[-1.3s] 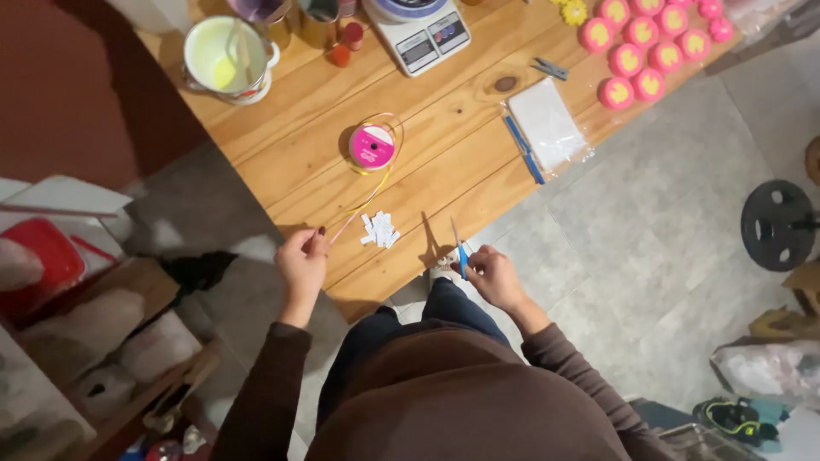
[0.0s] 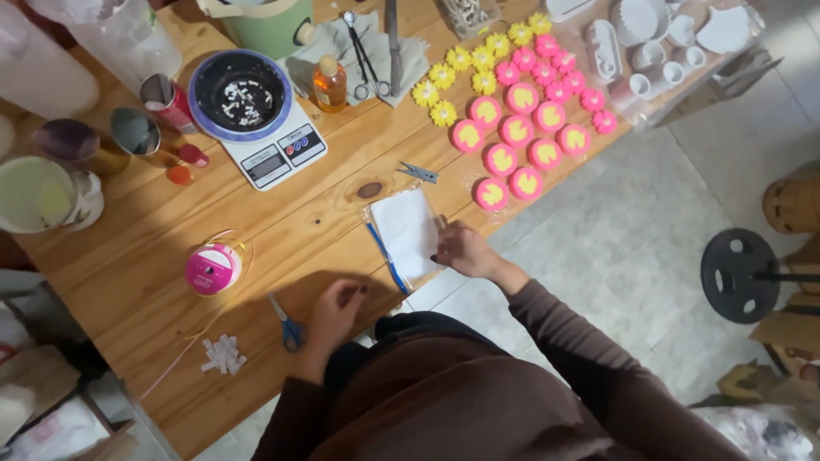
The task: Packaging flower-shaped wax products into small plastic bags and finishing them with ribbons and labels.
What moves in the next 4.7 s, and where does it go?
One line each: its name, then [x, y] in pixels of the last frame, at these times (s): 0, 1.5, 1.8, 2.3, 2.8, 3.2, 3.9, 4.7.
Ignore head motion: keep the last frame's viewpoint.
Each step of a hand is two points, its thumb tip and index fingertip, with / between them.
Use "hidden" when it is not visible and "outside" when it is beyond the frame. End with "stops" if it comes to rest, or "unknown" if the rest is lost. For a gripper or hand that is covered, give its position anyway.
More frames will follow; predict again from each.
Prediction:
pack of clear plastic bags: [405, 237] [306, 355] [233, 363] [148, 361] [156, 364] [153, 359] [102, 287] [111, 292]
small clear plastic bag: hidden hidden hidden hidden hidden hidden [268, 288] [192, 355]
left hand: [361, 291]/[359, 289] [232, 377]/[273, 333] [214, 372]/[219, 349] [150, 377]/[163, 361] [155, 375]/[156, 344] [149, 370]/[151, 341] [100, 307]/[95, 292] [160, 342]/[188, 329]
right hand: [438, 260]/[441, 250] [360, 328]/[351, 302] [298, 317]/[271, 268] [160, 402]/[127, 362] [200, 313]/[217, 303] [191, 316]/[209, 300] [302, 262]/[308, 263] [198, 359]/[205, 338]

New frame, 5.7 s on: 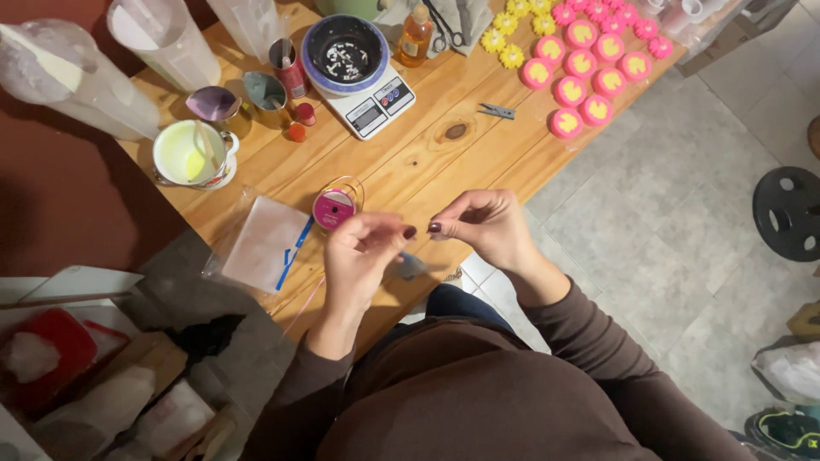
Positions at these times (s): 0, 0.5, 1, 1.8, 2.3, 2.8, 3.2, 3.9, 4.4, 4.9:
small clear plastic bag: [420, 239] [451, 200] [466, 179] [464, 181] [475, 165] [471, 186] [487, 209] [490, 214] [508, 219] [505, 218]
left hand: [403, 233]/[401, 222] [398, 226]/[400, 220] [417, 203]/[418, 195] [408, 191]/[415, 196] [438, 205]/[441, 197] [424, 205]/[422, 204] [474, 219]/[469, 187] [457, 213]/[462, 204] [492, 214]/[480, 183] [477, 215]/[477, 203]
right hand: [442, 222]/[442, 222] [496, 187]/[487, 176] [512, 153]/[500, 154] [512, 149]/[498, 156] [526, 133]/[519, 130] [504, 188]/[497, 140] [506, 206]/[485, 144] [512, 210]/[515, 189] [521, 202]/[518, 180] [534, 223]/[533, 202]

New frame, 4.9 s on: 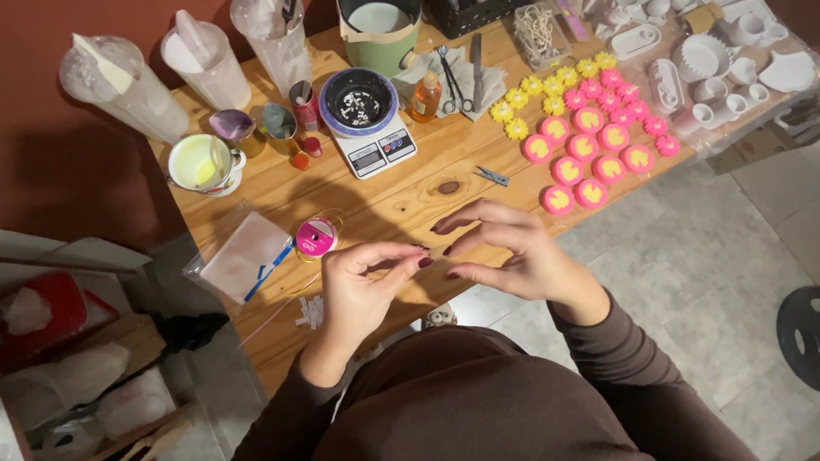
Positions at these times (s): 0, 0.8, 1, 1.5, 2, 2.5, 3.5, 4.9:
small clear plastic bag: [434, 265] [432, 263] [430, 269] [449, 265] [467, 243] [471, 233] [469, 253] [470, 247]
gray-blue clothespin: [492, 175] [492, 175] [492, 175] [492, 175] [498, 182] [472, 198] [463, 235] [468, 232]
left hand: [414, 259]/[416, 247] [410, 260]/[415, 248] [413, 263]/[419, 239] [439, 268]/[435, 262] [454, 252]/[452, 245] [464, 241]/[458, 237] [449, 237]/[448, 229] [456, 246]/[454, 227]
right hand: [455, 274]/[456, 254] [453, 273]/[461, 245] [445, 276]/[440, 264] [461, 265]/[451, 258] [494, 188]/[496, 170] [483, 188]/[481, 172] [474, 217]/[467, 211] [485, 225]/[469, 223]

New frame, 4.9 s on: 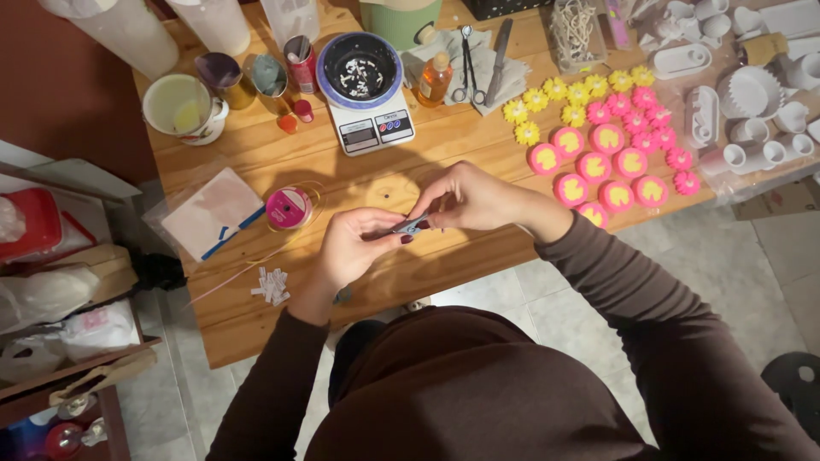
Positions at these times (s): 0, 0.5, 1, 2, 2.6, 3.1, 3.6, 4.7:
small clear plastic bag: [413, 243] [404, 246] [401, 250] [391, 250] [421, 256] [429, 270] [413, 267] [414, 233]
gray-blue clothespin: [410, 228] [398, 246] [397, 246] [390, 247] [427, 258] [437, 278] [472, 210] [479, 212]
left hand: [401, 239]/[404, 219] [405, 227]/[384, 204] [393, 233]/[404, 232] [383, 226]/[388, 229] [409, 245]/[413, 212] [423, 265]/[424, 257] [401, 263]/[400, 262] [407, 229]/[409, 222]
right hand: [430, 224]/[413, 219] [420, 228]/[409, 225] [418, 228]/[411, 221] [423, 240]/[401, 229] [440, 253]/[420, 253] [442, 272]/[437, 275] [489, 229]/[486, 213] [534, 149]/[533, 131]

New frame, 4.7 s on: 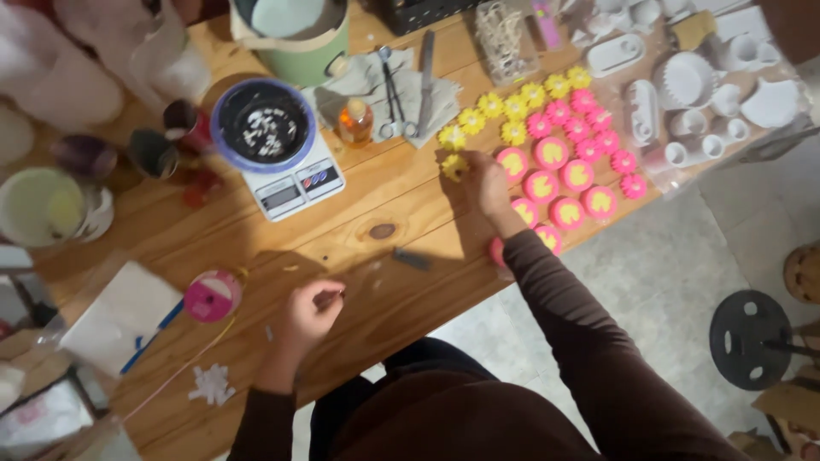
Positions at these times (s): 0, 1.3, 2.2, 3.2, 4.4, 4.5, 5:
small clear plastic bag: [348, 300] [358, 298] [354, 279] [354, 287] [366, 263] stops
yellow wax flower: [455, 166] [354, 308] [346, 300] [356, 307] [373, 281] stops
magenta spool of pink ribbon: [211, 296] [211, 296] [211, 296] [211, 296] [211, 296] [211, 296] [190, 311]
thin yellow ribbon: hidden hidden hidden [223, 357] [223, 357] [223, 357] [203, 347]
left hand: [340, 298]/[341, 287] [343, 301]/[342, 293] [337, 334]/[337, 331] [328, 287]/[322, 283] [225, 371]/[221, 365] [223, 358]/[217, 352] [216, 319]/[212, 320]
right hand: [469, 171]/[464, 152] [361, 294]/[342, 276] [385, 284]/[342, 246] [356, 300]/[346, 290] [337, 340]/[334, 333] [310, 366]/[312, 355] [201, 329]/[190, 284]

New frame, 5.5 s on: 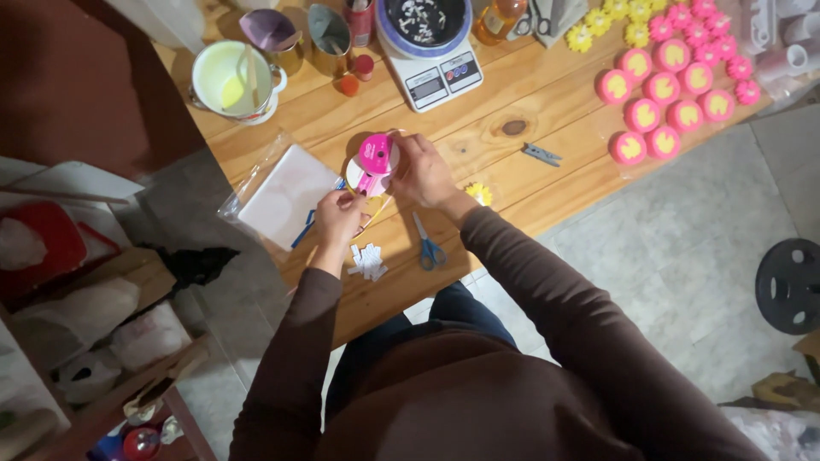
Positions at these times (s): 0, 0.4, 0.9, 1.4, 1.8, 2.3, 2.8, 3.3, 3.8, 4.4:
magenta spool of pink ribbon: [377, 154] [394, 124] [399, 114] stops
white and pink spool of yellow ribbon: [366, 177] [366, 177] [366, 177] [366, 177] [366, 177] [382, 203] [389, 207] [393, 179] [372, 173] [372, 173]
thin yellow ribbon: [381, 205] [375, 209] [371, 200] [369, 194] [382, 121] [439, 185] [464, 201] [497, 279] [469, 196] [416, 225]
left hand: [362, 195]/[359, 197] [361, 194]/[363, 201] [367, 191]/[367, 193] [353, 198]/[353, 196] [343, 209]/[343, 205] [379, 185]/[367, 139] [400, 234]/[393, 187] [406, 205]/[394, 145] [404, 201]/[405, 184] [404, 202]/[397, 196]
right hand: [389, 179]/[392, 136] [402, 146]/[401, 121] [373, 206]/[386, 197] [369, 179]/[368, 182] [409, 123]/[406, 127] [508, 181]/[509, 185] [550, 225]/[549, 226] [629, 333]/[630, 324] [472, 191]/[462, 191] [415, 221]/[407, 217]

